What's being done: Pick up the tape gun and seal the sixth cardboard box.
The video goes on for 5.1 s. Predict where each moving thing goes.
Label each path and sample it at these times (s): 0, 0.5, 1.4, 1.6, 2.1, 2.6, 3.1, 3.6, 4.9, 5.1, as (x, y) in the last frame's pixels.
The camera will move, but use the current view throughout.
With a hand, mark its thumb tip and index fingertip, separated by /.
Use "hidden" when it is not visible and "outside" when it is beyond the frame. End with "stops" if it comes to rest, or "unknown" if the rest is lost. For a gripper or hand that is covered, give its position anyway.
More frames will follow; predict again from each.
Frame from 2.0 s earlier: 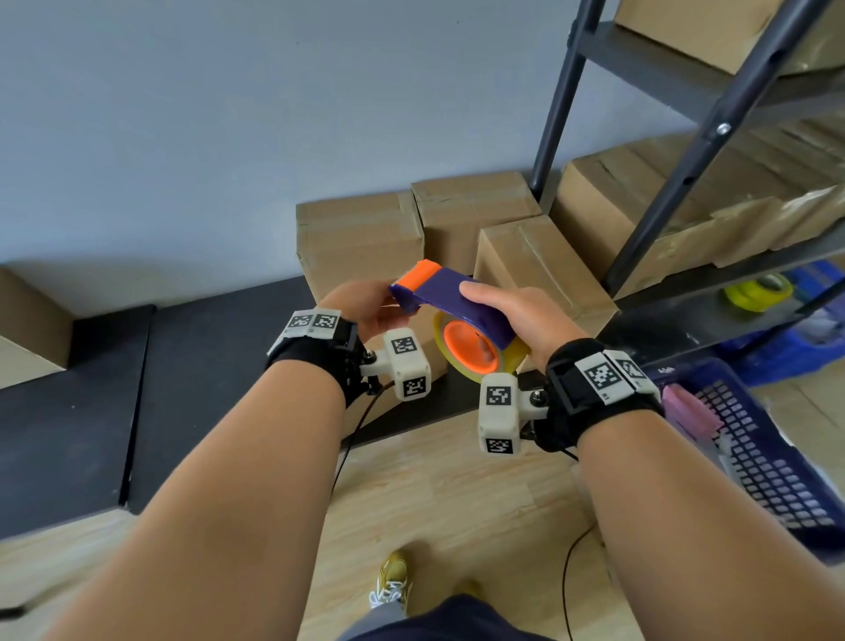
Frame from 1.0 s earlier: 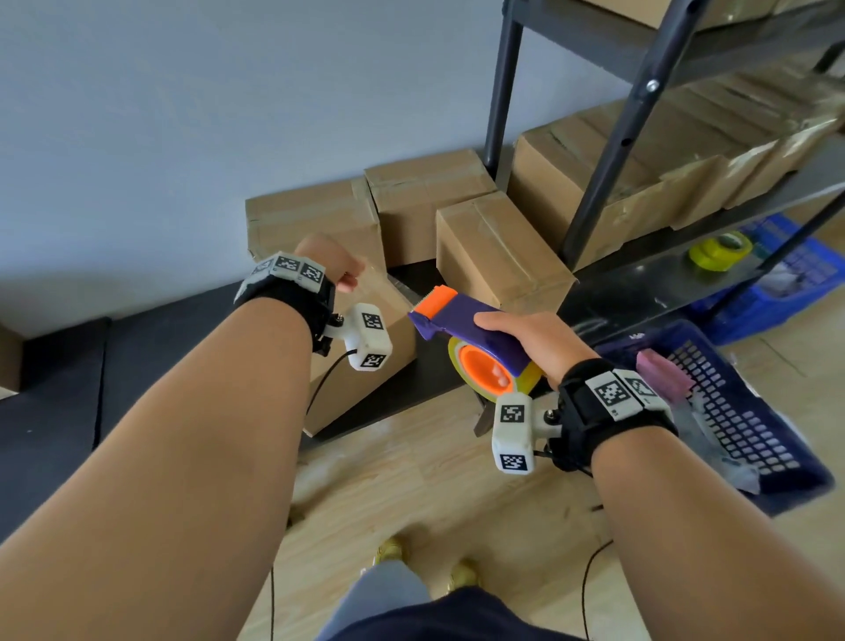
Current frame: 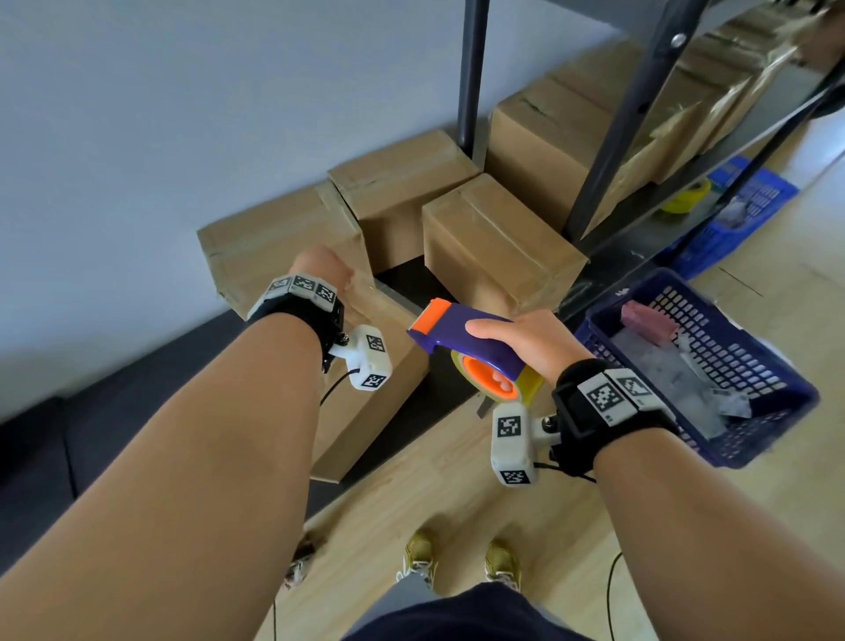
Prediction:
orange and purple tape gun: (474, 346) (471, 351) (470, 355) (485, 364) (492, 373) (485, 378) (470, 361) (489, 358) (493, 220) (506, 221)
small taped cardboard box: (357, 374) (357, 374) (326, 374) (326, 371) (327, 373) (329, 373) (327, 370) (329, 374) (357, 357) (362, 358)
left hand: (349, 271)/(347, 279) (346, 280)/(334, 285) (388, 306)/(369, 278) (395, 309)/(372, 279) (396, 308)/(372, 278) (413, 315)/(371, 280) (414, 315)/(372, 278) (401, 310)/(371, 280) (383, 283)/(378, 266) (373, 295)/(381, 264)
right hand: (465, 323)/(486, 353) (462, 328)/(480, 359) (468, 335)/(483, 360) (486, 346)/(499, 369) (496, 353)/(505, 373) (489, 357)/(501, 376) (462, 336)/(469, 352) (482, 330)/(493, 349) (483, 229)/(503, 208) (474, 238)/(477, 226)

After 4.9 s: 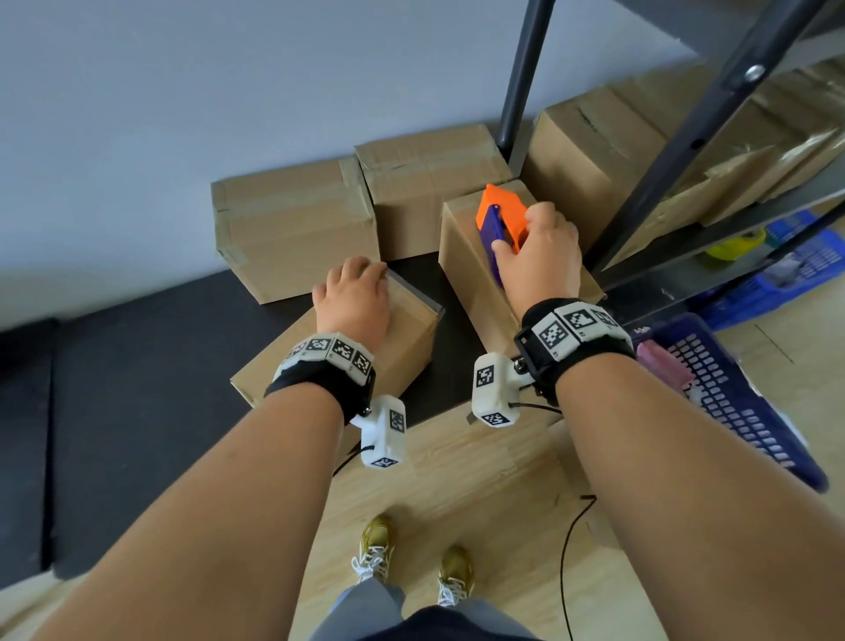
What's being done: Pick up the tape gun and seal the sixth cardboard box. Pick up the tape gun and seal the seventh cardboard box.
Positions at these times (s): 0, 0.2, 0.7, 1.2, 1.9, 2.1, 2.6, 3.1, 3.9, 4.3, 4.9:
orange and purple tape gun: (512, 231) (525, 236) (525, 246) stops
small taped cardboard box: (343, 344) (347, 346) (356, 362) (363, 365) (367, 365) (363, 365) (361, 366) (360, 372) (344, 347) (338, 342) (348, 336)
left hand: (382, 275)/(382, 255) (371, 284)/(386, 254) (377, 277)/(383, 270) (389, 284)/(381, 269) (393, 286)/(374, 270) (391, 286)/(376, 272) (374, 282)/(371, 270) (368, 286)/(343, 287) (264, 328)/(253, 376) (260, 328)/(248, 317) (360, 336)/(359, 290)
right hand: (497, 240)/(524, 222) (485, 248)/(490, 236) (409, 306)/(419, 296) (461, 327)/(463, 318) (439, 309)/(423, 312) (429, 306)/(413, 320) (428, 306)/(423, 302) (435, 306)/(434, 324) (408, 350)/(438, 325) (410, 336)/(431, 297) (469, 257)/(466, 240)

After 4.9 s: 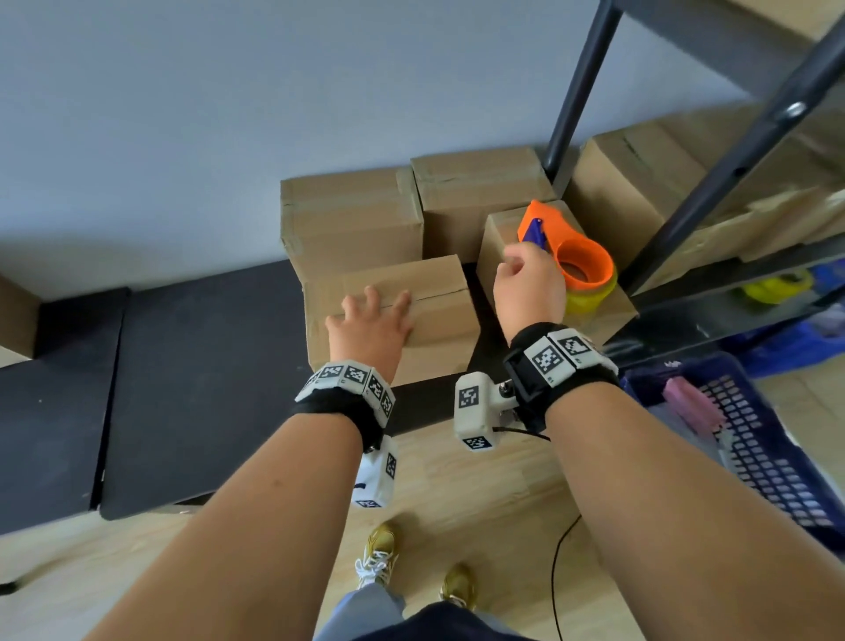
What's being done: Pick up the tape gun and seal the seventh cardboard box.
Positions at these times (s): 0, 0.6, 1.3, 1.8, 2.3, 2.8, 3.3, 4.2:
orange and purple tape gun: (565, 255) (561, 246) (495, 313) (485, 334) (488, 336) (497, 339) (501, 348) (556, 389)
small taped cardboard box: (393, 321) (415, 319) (422, 327) stops
left hand: (401, 326)/(404, 284) (407, 300)/(402, 298) (438, 242)/(447, 269) (455, 254)/(455, 276) (412, 285)/(416, 296) (452, 267)/(460, 310) (428, 303)/(435, 312) (439, 262)/(437, 271)
right hand: (510, 262)/(508, 247) (540, 268)/(552, 267) (532, 295)/(507, 302) (505, 303)/(480, 322) (495, 303)/(491, 327) (509, 306)/(496, 329) (513, 326)/(508, 357) (559, 360)/(554, 390)

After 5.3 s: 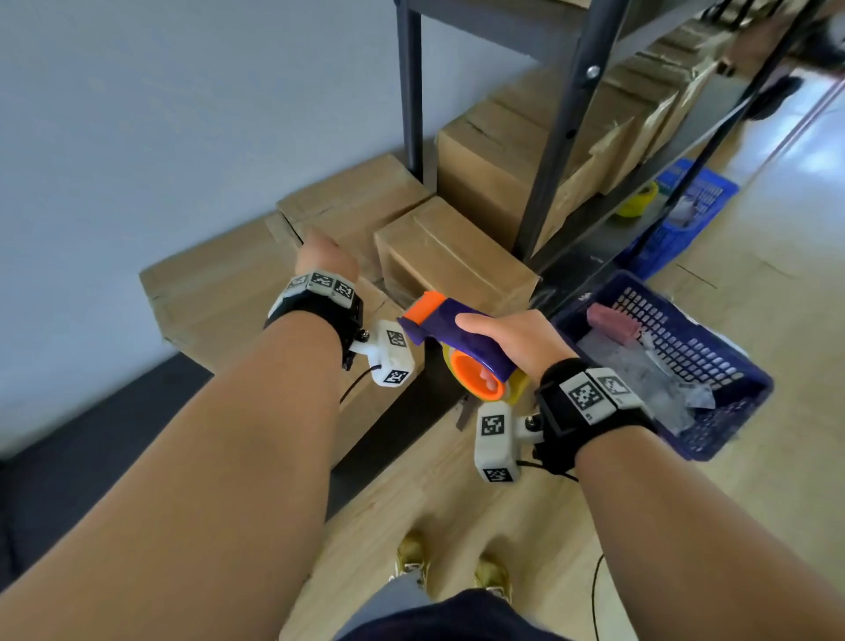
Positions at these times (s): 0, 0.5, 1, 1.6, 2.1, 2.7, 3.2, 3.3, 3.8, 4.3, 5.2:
orange and purple tape gun: (462, 344) (465, 353) (466, 356) (465, 356) (481, 378) (466, 379) (471, 367) (472, 365) (471, 360) (473, 364) (456, 239)
small taped cardboard box: (354, 370) (354, 370) (354, 370) (330, 371) (332, 362) (328, 364) (329, 358) (329, 359) (328, 363) (328, 365) (339, 363)
left hand: (338, 259)/(331, 252) (341, 268)/(336, 260) (345, 271)/(320, 263) (382, 291)/(364, 277) (387, 299)/(370, 273) (414, 318)/(365, 277) (415, 317)/(364, 277) (415, 318)/(365, 278) (413, 319)/(364, 277) (411, 318)/(365, 280) (386, 306)/(367, 288)
right hand: (456, 319)/(473, 356) (454, 325)/(473, 365) (454, 329)/(472, 368) (454, 330)/(470, 365) (476, 355)/(493, 393) (461, 357)/(473, 386) (467, 339)/(473, 355) (466, 339)/(477, 357) (454, 335)/(485, 349) (456, 336)/(483, 360) (441, 255)/(455, 258)

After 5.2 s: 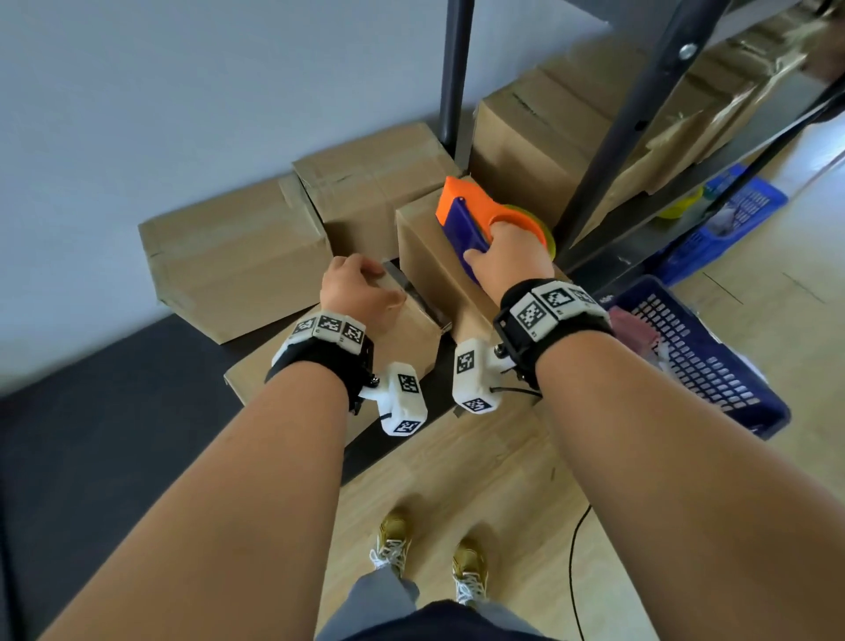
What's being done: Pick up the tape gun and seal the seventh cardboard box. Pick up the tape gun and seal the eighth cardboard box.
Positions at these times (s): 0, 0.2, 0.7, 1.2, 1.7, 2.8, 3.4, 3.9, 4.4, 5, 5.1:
small taped cardboard box: (343, 350) (344, 348) (351, 363) (365, 374) (376, 380) (373, 388) (376, 388) (339, 390) (195, 466) (66, 420) (57, 395)
left hand: (401, 293)/(382, 271) (401, 294)/(383, 273) (373, 290)/(377, 283) (344, 295)/(342, 287) (332, 301)/(332, 297) (335, 306)/(353, 296) (370, 302)/(348, 289) (245, 353)/(240, 362) (45, 555)/(38, 567) outside outside
right hand: (468, 246)/(483, 250) (464, 252)/(483, 252) (455, 274)/(446, 272) (436, 324)/(449, 326) (417, 314)/(413, 286) (412, 305)/(392, 298) (406, 304)/(392, 296) (397, 332)/(394, 319) (268, 397)/(273, 401) (146, 375)/(193, 357) (147, 364)/(183, 347)

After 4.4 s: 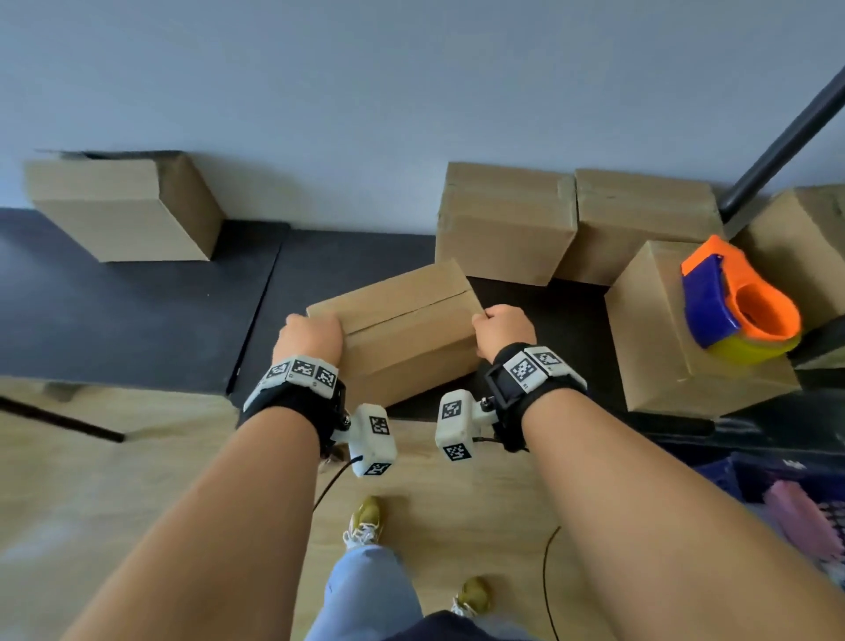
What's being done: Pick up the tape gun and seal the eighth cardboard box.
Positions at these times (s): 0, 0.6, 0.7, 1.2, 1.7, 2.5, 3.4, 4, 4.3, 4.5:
small taped cardboard box: (397, 332) (345, 256) (349, 240) (374, 209) stops
cardboard box with loose flaps: (127, 207) (127, 207) (127, 207) (127, 207) (120, 205) (171, 217) (234, 271) (358, 330) (433, 337) (477, 333)
left hand: (313, 318)/(296, 325) (267, 246)/(276, 240) (275, 233)/(280, 225) (305, 202)/(307, 187) (100, 162)/(114, 137) (103, 171)/(113, 159) (173, 239)/(177, 213) (338, 323)/(337, 290) (415, 332)/(425, 302) (471, 325)/(483, 294)
right hand: (477, 314)/(472, 322) (407, 256)/(434, 263) (411, 250)/(433, 253) (401, 223)/(406, 213) (240, 186)/(217, 178) (168, 180)/(155, 174) (218, 240)/(237, 223) (367, 337)/(402, 323) (436, 355)/(479, 349) (506, 351)/(537, 343)

